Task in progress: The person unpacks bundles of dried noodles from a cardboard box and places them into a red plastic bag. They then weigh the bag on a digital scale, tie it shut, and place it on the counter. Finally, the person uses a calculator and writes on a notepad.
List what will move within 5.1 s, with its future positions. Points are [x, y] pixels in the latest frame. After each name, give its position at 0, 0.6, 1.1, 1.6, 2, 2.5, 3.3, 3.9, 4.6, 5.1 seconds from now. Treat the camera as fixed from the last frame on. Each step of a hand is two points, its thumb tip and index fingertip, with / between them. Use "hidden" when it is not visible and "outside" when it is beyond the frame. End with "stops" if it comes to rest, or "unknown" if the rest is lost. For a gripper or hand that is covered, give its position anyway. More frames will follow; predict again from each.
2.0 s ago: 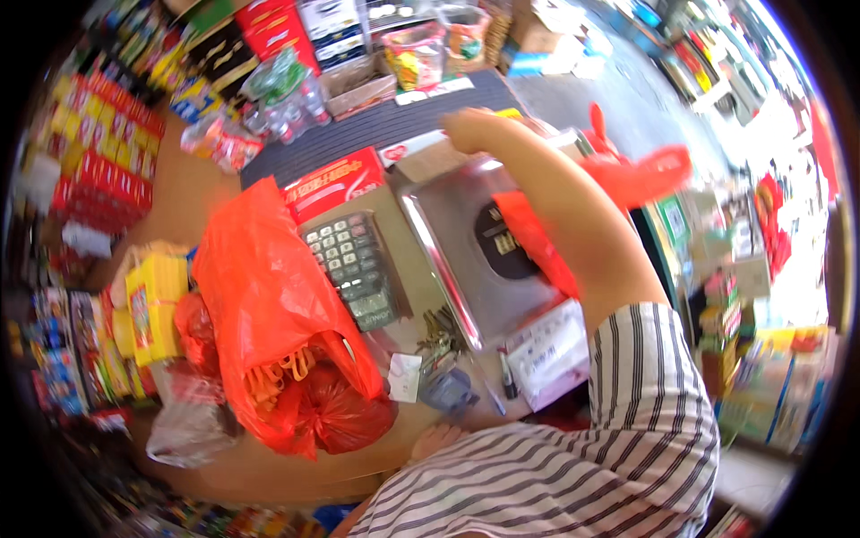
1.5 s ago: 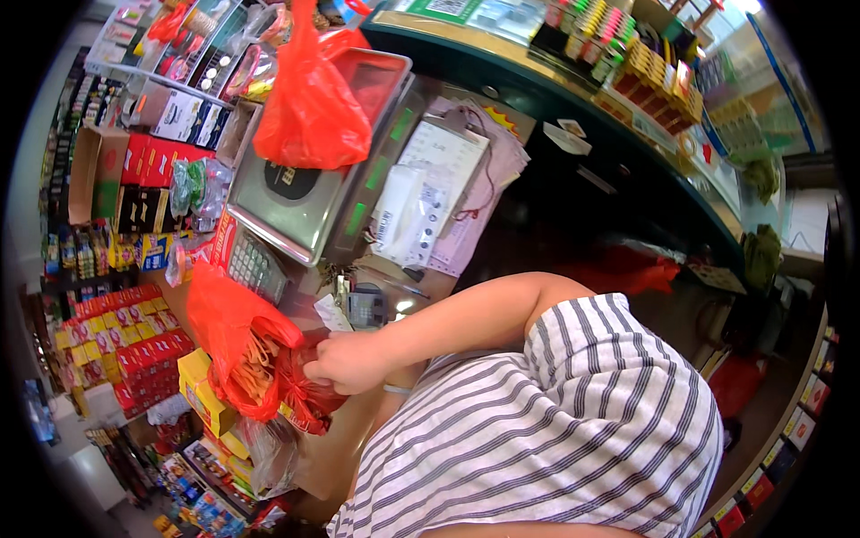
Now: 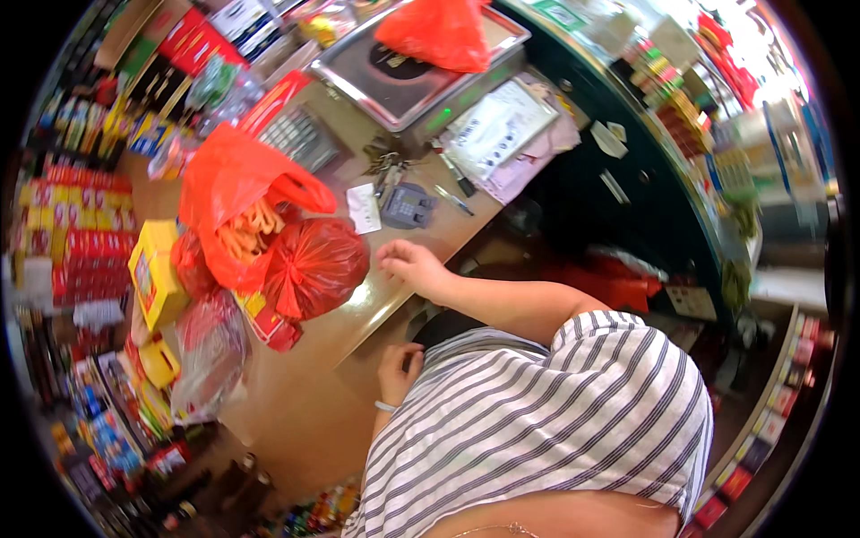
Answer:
notepad on a clipboard: [504, 128] [504, 128] [514, 119] [574, 183] [488, 269] [436, 299] [433, 299] [435, 294] [418, 286] [419, 291]
ballpoint pen: [454, 200] [454, 200] [454, 200] [454, 200] [454, 200] [454, 200] [454, 200] [454, 200] [438, 197] [426, 194]
left hand: [413, 352]/[410, 348] [466, 277]/[466, 260] [498, 192]/[498, 162] [537, 230]/[507, 167] [493, 319]/[436, 260] [449, 317]/[387, 308] [451, 319]/[409, 299] [424, 309]/[393, 303] [430, 314]/[379, 287] [435, 321]/[380, 298]
right hand: [385, 258]/[379, 253] [541, 109]/[546, 110] [553, 100]/[557, 109] [620, 143]/[622, 152] [477, 198]/[477, 192] [459, 275]/[448, 258] [394, 255]/[371, 220] [421, 258]/[409, 260] [417, 189]/[411, 171] [423, 177]/[421, 178]

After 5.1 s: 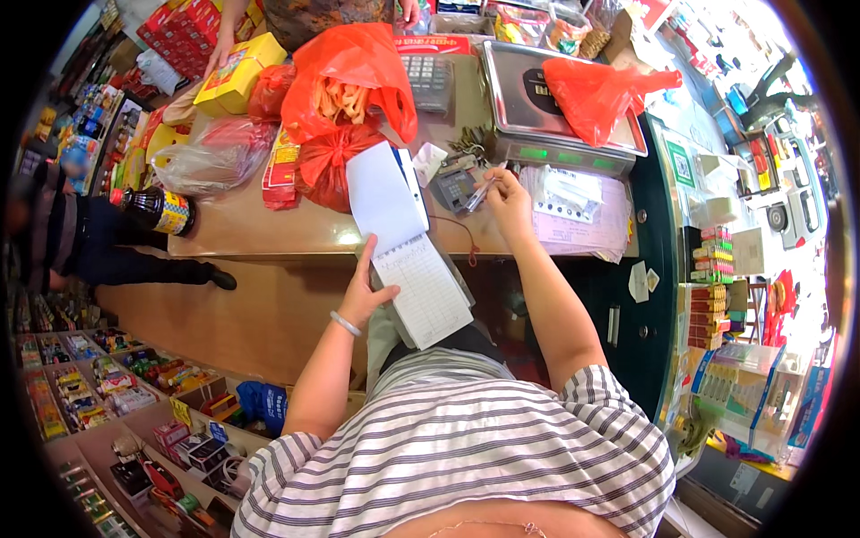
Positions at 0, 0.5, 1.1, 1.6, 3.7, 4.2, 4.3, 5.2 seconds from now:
notepad on a clipboard: [408, 258] [313, 292] [262, 278] [264, 270] [293, 279] [274, 241] [274, 239] [275, 233]
ballpoint pen: [480, 192] [464, 110] [485, 56] [326, 57] [353, 158] [329, 172] [324, 174] [281, 203]
large grey calculator: [427, 83] [438, 83] [442, 51] [292, 75] [404, 212] [397, 210] [402, 205] [401, 196]
left hand: [399, 291]/[375, 238] [314, 329]/[277, 288] [262, 306]/[237, 273] [265, 298]/[244, 266] [289, 302]/[264, 273] [269, 264]/[242, 245] [269, 257]/[242, 238] [257, 225]/[249, 224]
right hand: [488, 181]/[485, 181] [448, 102]/[443, 110] [468, 52]/[491, 66] [323, 58]/[345, 62] [363, 175]/[374, 158] [410, 271]/[392, 238] [424, 262]/[402, 232] [261, 225]/[265, 218]

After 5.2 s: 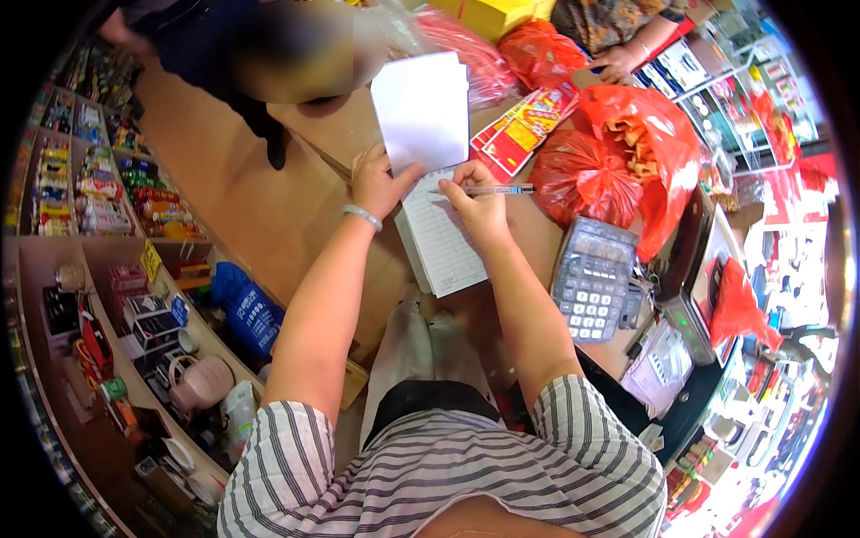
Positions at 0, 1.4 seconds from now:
ballpoint pen: [496, 190] [477, 191]

